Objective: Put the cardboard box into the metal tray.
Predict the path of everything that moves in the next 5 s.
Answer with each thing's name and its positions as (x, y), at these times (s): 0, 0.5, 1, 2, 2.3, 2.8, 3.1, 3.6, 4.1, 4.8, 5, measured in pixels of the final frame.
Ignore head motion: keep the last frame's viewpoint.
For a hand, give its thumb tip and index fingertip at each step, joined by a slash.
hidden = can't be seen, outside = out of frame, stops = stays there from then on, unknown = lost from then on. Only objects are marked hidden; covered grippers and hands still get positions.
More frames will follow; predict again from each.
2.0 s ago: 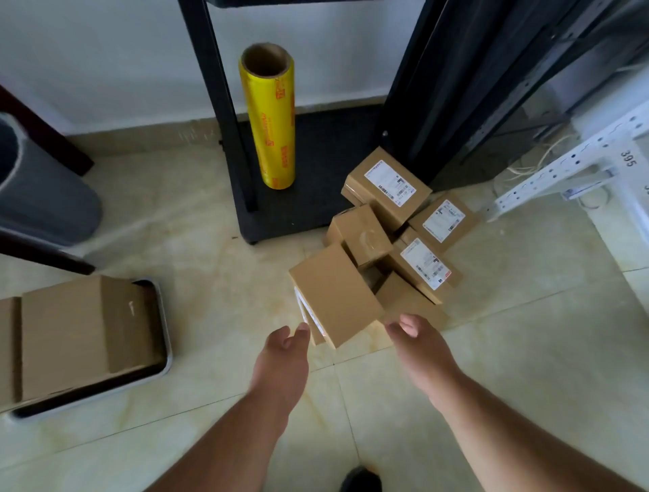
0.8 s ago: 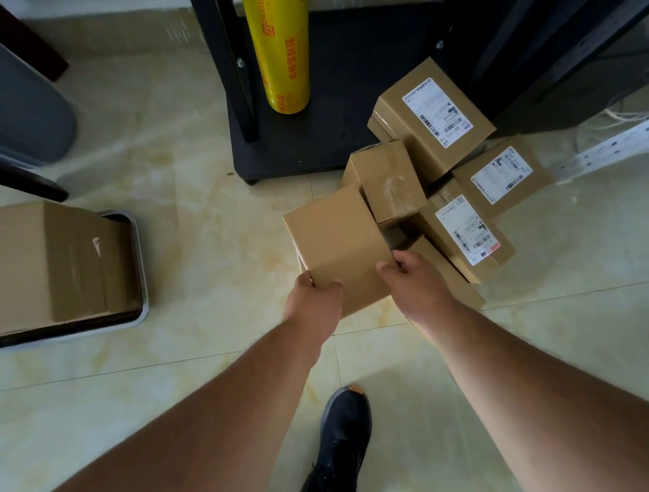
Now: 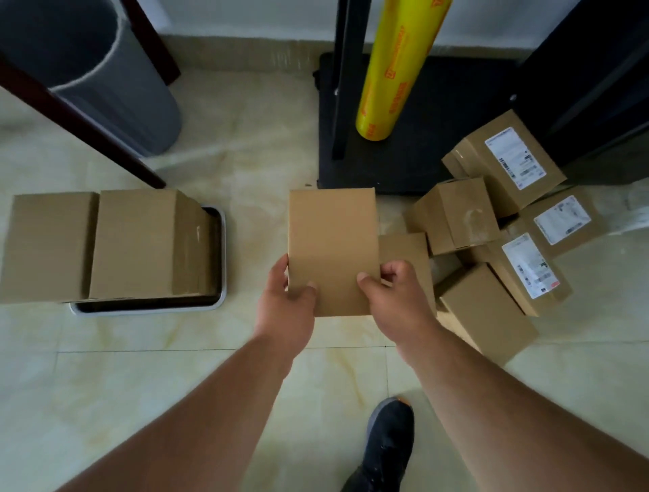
brown cardboard box: (333, 251) (211, 236) (64, 222) (25, 217) (33, 225) (39, 227) (30, 234) stops
brown cardboard box: (408, 256) (408, 256) (408, 256) (408, 256) (408, 256) (408, 256) (408, 256) (408, 256) (408, 256) (392, 274) (394, 275)
left hand: (308, 281)/(289, 251) (164, 272)/(159, 256) outside outside outside outside outside (125, 303)/(154, 308) (336, 291)/(333, 303) (388, 291)/(374, 290) (385, 301)/(375, 287)
right hand: (363, 269)/(377, 265) (235, 248)/(240, 239) (63, 240)/(80, 234) (3, 244)/(14, 244) (4, 253)/(12, 252) (6, 255)/(17, 252) (39, 277)/(92, 266) (220, 299)/(239, 300) (401, 305)/(412, 297) (430, 295)/(430, 296) (425, 298)/(424, 310)

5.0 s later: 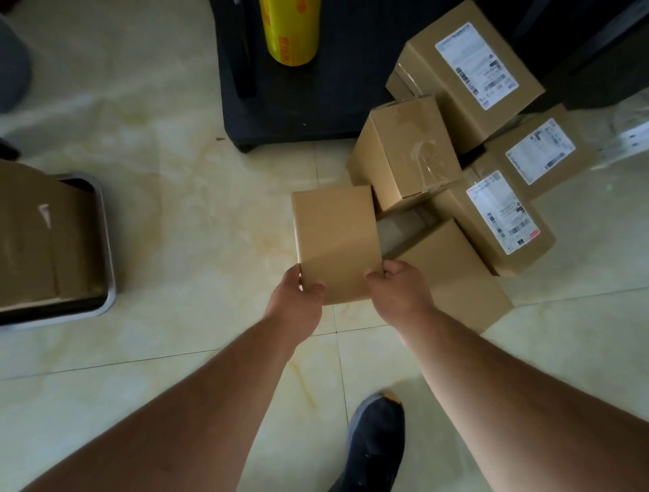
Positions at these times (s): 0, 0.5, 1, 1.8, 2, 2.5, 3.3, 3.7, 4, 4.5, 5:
brown cardboard box: (337, 243) (237, 222) outside outside outside outside outside outside stops
left hand: (317, 279)/(307, 262) (180, 274)/(163, 237) outside outside outside outside outside outside outside (155, 305)/(174, 317) (421, 259)/(378, 264)
right hand: (370, 270)/(370, 285) (274, 249)/(294, 258) outside/(7, 202) outside outside outside outside outside outside (252, 274)/(284, 269) (507, 309)/(503, 310)

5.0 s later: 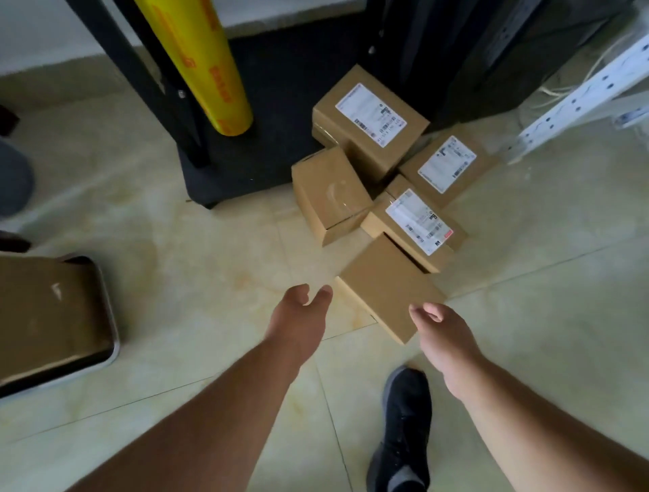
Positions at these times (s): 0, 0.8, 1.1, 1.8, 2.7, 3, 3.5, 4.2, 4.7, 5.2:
brown cardboard box: (390, 287) (377, 289) (357, 297) (212, 302) outside outside outside outside outside outside
left hand: (330, 279)/(312, 286) (379, 301)/(375, 309) (346, 317)/(337, 314) (159, 342)/(152, 323) outside outside outside outside outside outside
right hand: (414, 303)/(423, 303) (418, 293)/(418, 288) (395, 302)/(398, 303) (222, 317)/(224, 299) outside outside outside outside outside outside

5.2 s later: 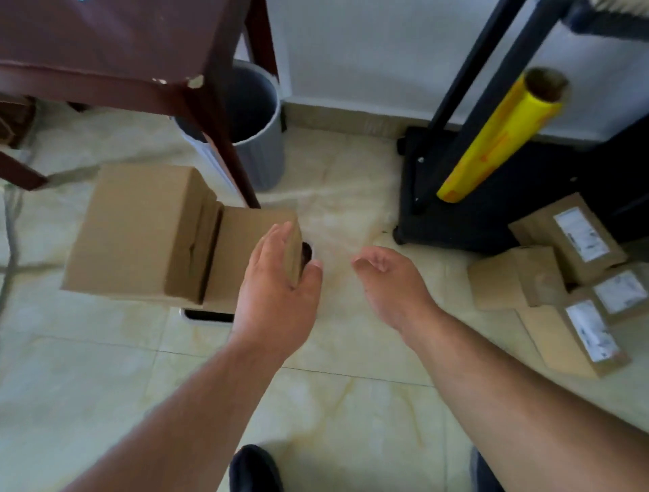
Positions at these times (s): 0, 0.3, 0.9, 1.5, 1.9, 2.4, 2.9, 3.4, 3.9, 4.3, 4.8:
taped cardboard box with white label: (517, 278) (517, 278) (517, 278) (504, 278) (499, 291) (475, 299) (454, 268) (391, 248) (325, 225) (278, 226) (286, 232)
left hand: (315, 255)/(286, 215) (469, 283)/(438, 247) (583, 289)/(554, 259) (553, 257)/(534, 229) (542, 273)/(517, 251) (516, 275)/(500, 286) (486, 277)/(473, 266) (401, 267)/(371, 259) (304, 249)/(279, 248) (226, 264)/(211, 282) (233, 278)/(231, 290)
right hand: (354, 257)/(355, 260) (513, 286)/(507, 280) (629, 321)/(617, 321) (581, 303)/(565, 308) (568, 305)/(558, 306) (572, 299)/(559, 311) (543, 276)/(534, 287) (460, 264)/(448, 263) (373, 248)/(361, 245) (298, 251)/(295, 247) (285, 268)/(285, 260)

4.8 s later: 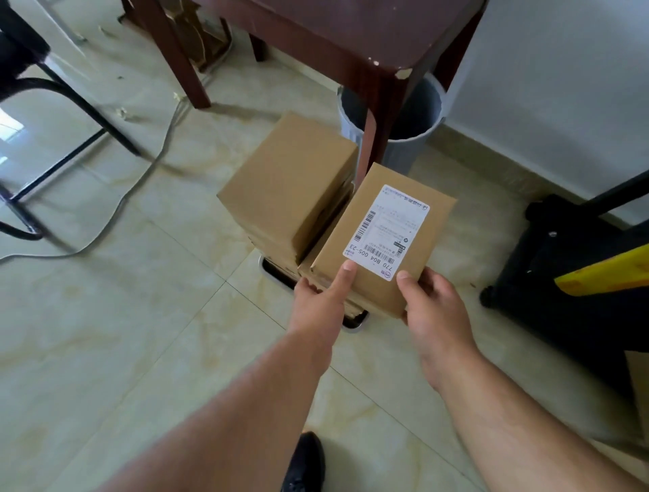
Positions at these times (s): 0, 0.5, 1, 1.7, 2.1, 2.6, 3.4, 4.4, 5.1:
taped cardboard box with white label: (383, 238) (373, 230) (366, 229) (320, 218) stops
cardboard box with red-marked label: (624, 459) (624, 459) (624, 459) (624, 459) (624, 459) (624, 459) outside (553, 303) (420, 220)
left hand: (359, 258)/(334, 267) (351, 260)/(339, 270) (341, 262)/(335, 275) (474, 364)/(442, 356) outside/(598, 427) outside/(644, 489) outside (602, 320)/(577, 297) (401, 204)/(393, 194)
right hand: (400, 273)/(398, 266) (380, 268)/(380, 255) (378, 270)/(376, 263) (519, 368)/(509, 363) outside outside outside outside (549, 215)/(489, 254)

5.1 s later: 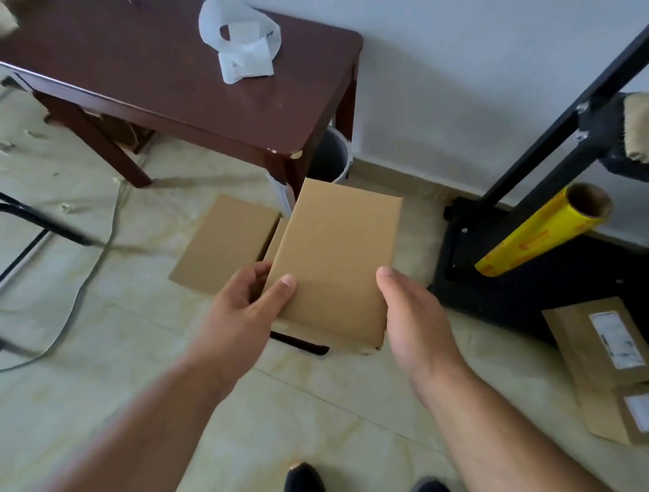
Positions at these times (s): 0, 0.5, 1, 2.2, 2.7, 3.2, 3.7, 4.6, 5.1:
cardboard box with red-marked label: (334, 264) (304, 242) (236, 214) (223, 221) (219, 224) (219, 224) hidden hidden hidden
cardboard box with white label: (600, 343) (600, 343) (600, 343) (600, 343) (600, 343) (600, 343) (600, 343) (589, 335) (560, 321)
left hand: (293, 276)/(292, 266) (245, 253)/(258, 251) (166, 219)/(181, 222) (138, 214)/(152, 219) (207, 313)/(209, 320) (465, 317)/(448, 320) outside/(609, 368) (631, 370)/(617, 359) (588, 348)/(568, 327)
right hand: (382, 263)/(371, 287) (323, 245)/(327, 269) (246, 224)/(252, 249) (230, 229)/(235, 260) (334, 271)/(328, 278) (510, 340)/(502, 332) outside (648, 363)/(640, 361) (630, 351)/(631, 362)

